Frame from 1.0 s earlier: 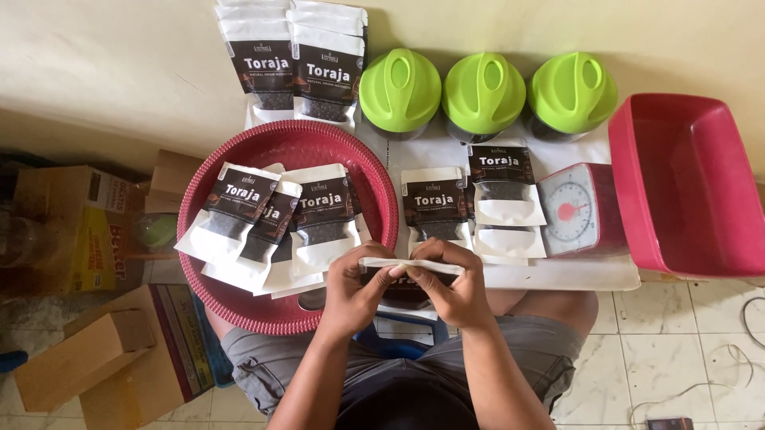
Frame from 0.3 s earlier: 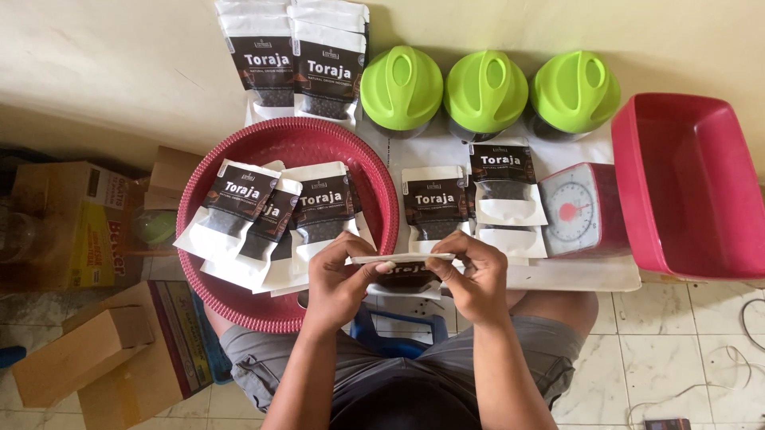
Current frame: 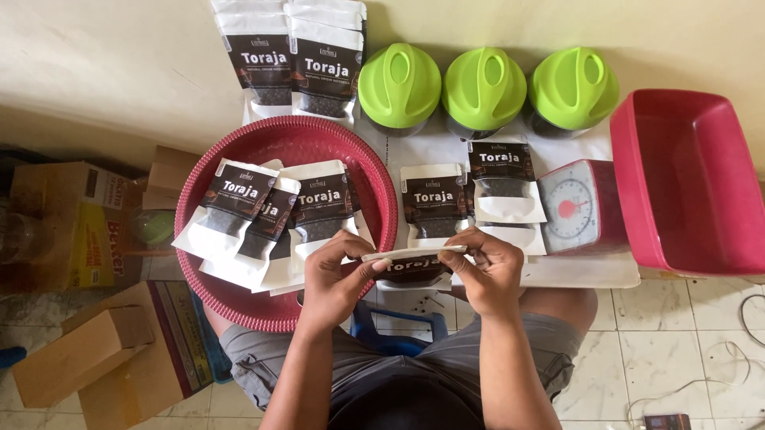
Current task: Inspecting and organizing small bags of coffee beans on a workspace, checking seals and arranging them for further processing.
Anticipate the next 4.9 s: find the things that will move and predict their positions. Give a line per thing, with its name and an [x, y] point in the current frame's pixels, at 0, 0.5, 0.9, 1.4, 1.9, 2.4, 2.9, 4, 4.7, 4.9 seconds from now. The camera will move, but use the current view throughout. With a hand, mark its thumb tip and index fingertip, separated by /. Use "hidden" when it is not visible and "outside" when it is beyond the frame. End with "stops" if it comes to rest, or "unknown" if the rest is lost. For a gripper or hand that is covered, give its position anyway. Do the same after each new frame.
black and white Toraja coffee pouch: [412, 268] [416, 268] [414, 275] [411, 280] [399, 275] [323, 236] [251, 63] [247, 79] stops
left hand: [389, 261]/[377, 266] [390, 260]/[382, 262] [399, 264]/[389, 268] [407, 264]/[406, 270] [394, 263]/[384, 266] [289, 217]/[278, 220] [223, 133]/[196, 118] [277, 223]/[280, 211] [266, 237]/[272, 225] [271, 239]/[276, 227]
right hand: [439, 248]/[444, 252] [450, 248]/[449, 254] [430, 255]/[432, 265] [412, 258]/[412, 265] [418, 259]/[420, 264] [359, 222]/[355, 221] [281, 60]/[288, 74] [437, 167]/[455, 143] [433, 161]/[454, 136] [432, 160]/[457, 136]

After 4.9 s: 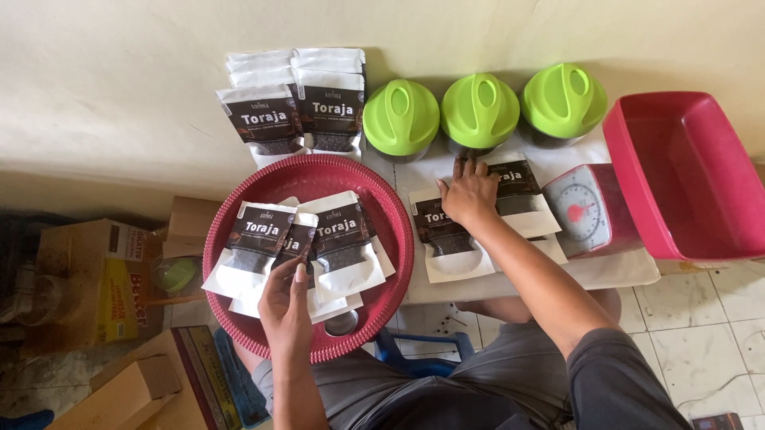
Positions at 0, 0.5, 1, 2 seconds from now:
black and white Toraja coffee pouch: [518, 197] [518, 197] [518, 197] [399, 247]
left hand: [300, 269]/[302, 258] [299, 274]/[302, 264] [309, 276]/[310, 265] [400, 236]/[398, 224]
right hand: [439, 180]/[459, 156] [435, 188]/[452, 173] [412, 221]/[410, 201] [438, 302]/[435, 287]

